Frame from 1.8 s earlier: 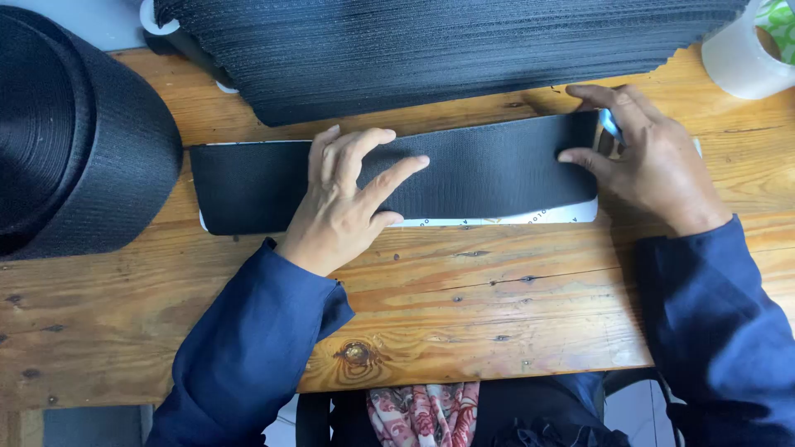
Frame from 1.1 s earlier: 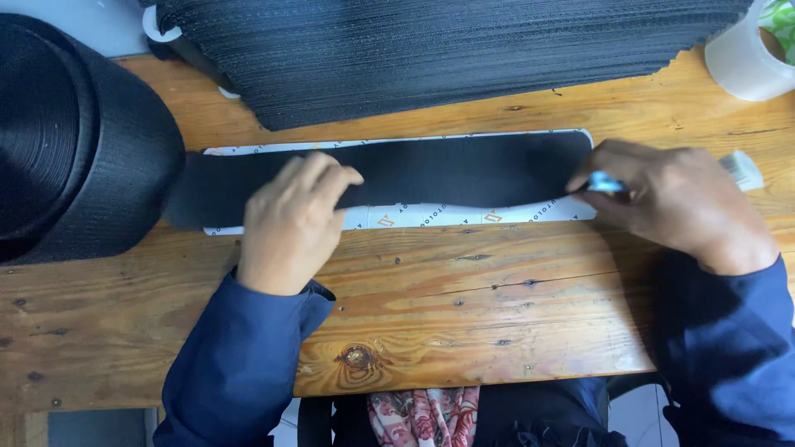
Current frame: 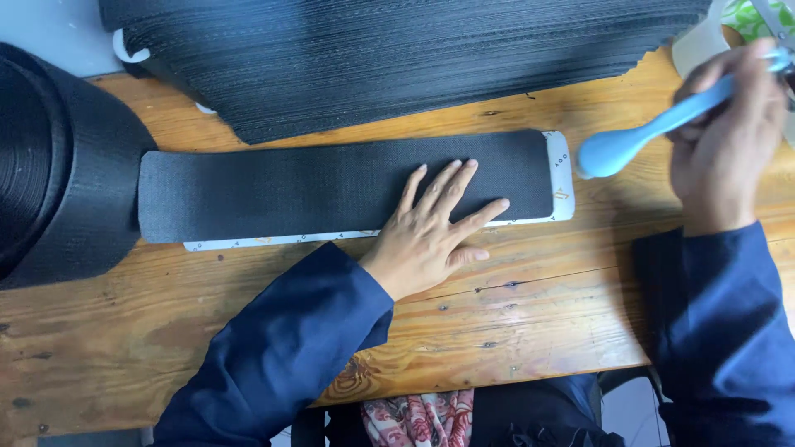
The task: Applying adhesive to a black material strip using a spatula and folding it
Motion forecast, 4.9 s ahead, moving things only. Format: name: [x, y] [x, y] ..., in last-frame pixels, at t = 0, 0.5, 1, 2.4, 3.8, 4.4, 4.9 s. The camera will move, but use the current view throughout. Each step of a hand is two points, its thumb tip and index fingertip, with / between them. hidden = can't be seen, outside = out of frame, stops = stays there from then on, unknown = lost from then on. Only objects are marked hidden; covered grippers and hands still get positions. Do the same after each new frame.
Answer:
black fabric strip: [348, 189] [341, 194] [340, 193] [344, 192] [391, 197] [402, 192] [417, 186]
light blue brush: [677, 117] [586, 120] [597, 111] [578, 152] [577, 126] [579, 127] [563, 151]
white printed template card: [378, 231] [378, 231] [378, 231] [378, 231] [413, 194] [423, 191] [435, 188]
left hand: [489, 253]/[507, 202] [479, 255]/[489, 206] [478, 255]/[491, 206] [478, 256]/[477, 204] [482, 265]/[485, 204] [481, 264]/[487, 204] [480, 263]/[491, 208]
right hand: [763, 47]/[707, 91] [626, 74]/[601, 103] [646, 64]/[615, 95] [601, 103]/[583, 134] [611, 103]/[590, 112] [615, 103]/[593, 112] [591, 120]/[587, 137]

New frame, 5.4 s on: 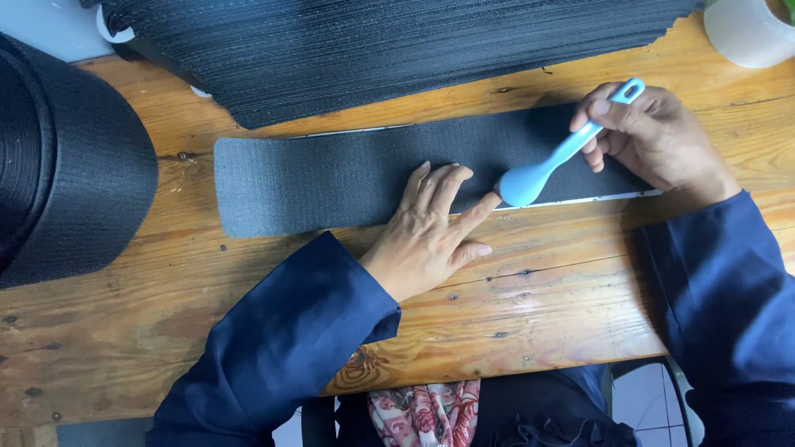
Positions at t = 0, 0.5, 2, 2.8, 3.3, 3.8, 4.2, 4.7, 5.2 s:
black fabric strip: [435, 168] [438, 167] [475, 170] [490, 160] [492, 166] [501, 167] [508, 167] [518, 166] [520, 165]
light blue brush: [570, 145] [567, 140] [566, 148] [518, 105] [522, 149] [502, 173] [487, 168] [468, 185] [452, 159]
white printed template card: [455, 169] [455, 170] [477, 168] [485, 167] [483, 170] [490, 171] [496, 171] [506, 171] [508, 172]
left hand: [491, 251]/[499, 198] [492, 251]/[492, 194] [426, 218]/[424, 182] [399, 226]/[399, 162] [403, 227]/[387, 152] [407, 230]/[386, 146] [412, 232]/[388, 144] [418, 239]/[392, 138] [433, 243]/[395, 132]
right hand: [593, 109]/[577, 127] [591, 102]/[573, 122] [585, 106]/[572, 131] [546, 65]/[531, 86] [543, 113]/[537, 126] [518, 140]/[504, 157] [509, 144]/[493, 153] [486, 158]/[473, 171] [475, 139]/[457, 144]

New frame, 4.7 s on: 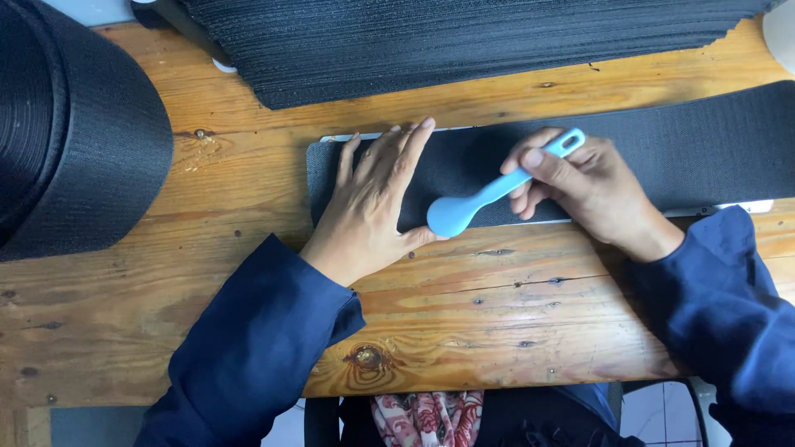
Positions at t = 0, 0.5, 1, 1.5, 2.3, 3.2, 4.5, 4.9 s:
light blue brush: [503, 185] [489, 156] [506, 110] [465, 185] [439, 136] [414, 172] [374, 159] [371, 178]
left hand: [441, 238]/[427, 129] [458, 243]/[432, 123] [357, 240]/[350, 129] [360, 237]/[351, 130] [360, 234]/[349, 125] [360, 237]/[337, 106] [359, 239]/[341, 105] [346, 248]/[335, 104]
right hand: [527, 157]/[509, 170] [518, 135]/[494, 140] [546, 96]/[524, 95] [490, 160]/[470, 169] [465, 114]/[447, 120] [431, 143]/[418, 157] [387, 138]/[372, 147] [383, 156]/[371, 166]

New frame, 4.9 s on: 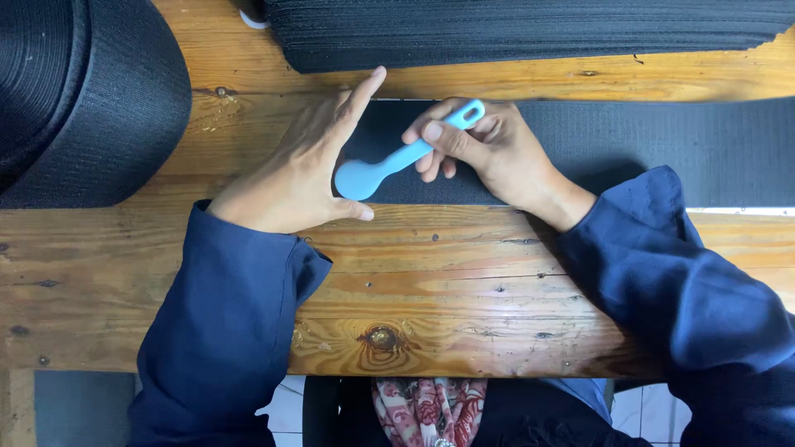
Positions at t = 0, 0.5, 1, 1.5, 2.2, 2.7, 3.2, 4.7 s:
black fabric strip: [589, 153] [592, 154] [590, 158] [592, 156] [592, 157] [587, 164] [551, 161] [519, 145]
light blue brush: [409, 153] [418, 113] [480, 121] [449, 150] [516, 106] [547, 157] [578, 123] [628, 133]
left hand: [369, 225]/[378, 71] [380, 220]/[382, 74] [377, 211]/[371, 69] [375, 212]/[373, 87] [372, 210]/[379, 108] [368, 209]/[380, 105] [342, 213]/[345, 97] [375, 178]/[368, 105]
right hand: [425, 129]/[408, 140] [445, 104]/[425, 97] [500, 83]/[491, 104] [470, 124]/[451, 136] [549, 82]/[525, 91] [579, 134]/[550, 145] [609, 108]/[579, 112] [651, 96]/[625, 116]

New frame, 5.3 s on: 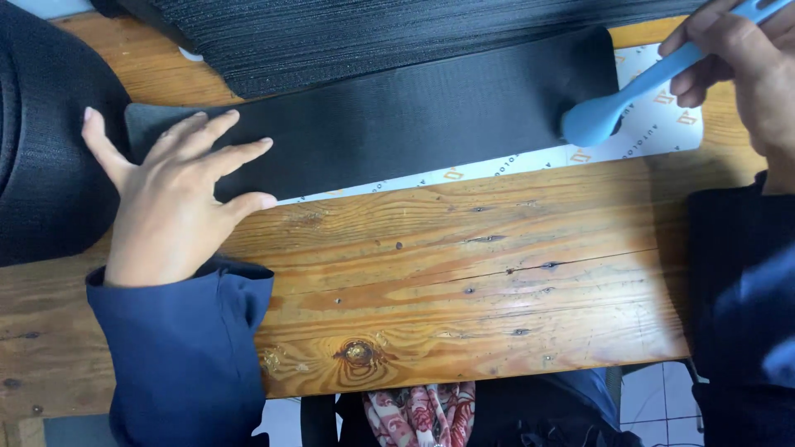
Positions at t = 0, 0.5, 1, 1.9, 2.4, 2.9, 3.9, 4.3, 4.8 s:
black fabric strip: [379, 127] [367, 133] [369, 138] [365, 142] stops
light blue brush: [671, 67] [647, 77] [628, 44] [638, 57] hidden hidden [682, 49] stops
white printed template card: [472, 155] [459, 167] [452, 188] stops
left hand: [274, 195]/[269, 150] [349, 192]/[350, 133] [348, 195]/[352, 137] [347, 199]/[345, 138] [349, 202]/[339, 126] [346, 202]/[336, 126] [347, 204]/[332, 128] [348, 206]/[330, 131] [346, 208]/[329, 133]
right hand: [702, 20]/[672, 48] [670, 32]/[649, 52] [670, 2]/[641, 32] [686, 8]/[659, 48] unknown

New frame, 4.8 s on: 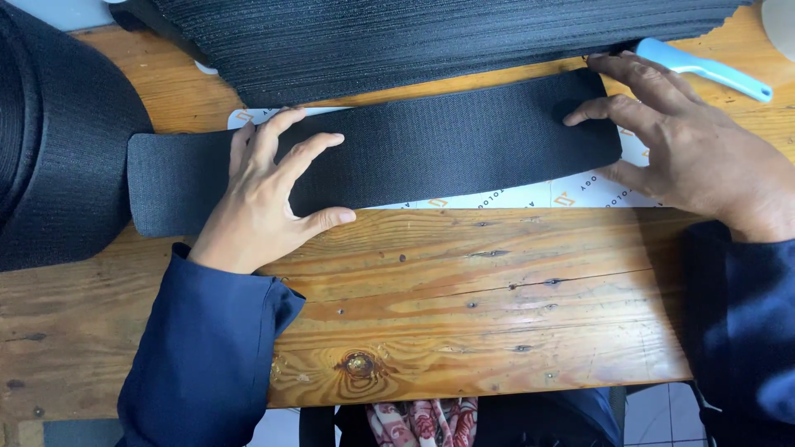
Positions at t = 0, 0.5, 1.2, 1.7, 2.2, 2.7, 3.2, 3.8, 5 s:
black fabric strip: [378, 153] [423, 128] [467, 106] [471, 142] [471, 140] [472, 142] [462, 137] [477, 132] [500, 138]
left hand: [351, 214]/[337, 141] [326, 192]/[310, 129] [212, 127]/[167, 139] [219, 149]/[201, 116] [231, 148]/[204, 139] [232, 144]/[207, 145] [242, 147]/[226, 108] [297, 214]/[270, 118] [299, 234]/[275, 169]
right hand: [600, 173]/[577, 119] [654, 94]/[638, 83] [770, 49]/[748, 31] [715, 117]/[724, 79] [705, 110]/[710, 86] [702, 100]/[717, 84] [688, 101]/[696, 89] [703, 97]/[681, 83] [711, 100]/[718, 99]

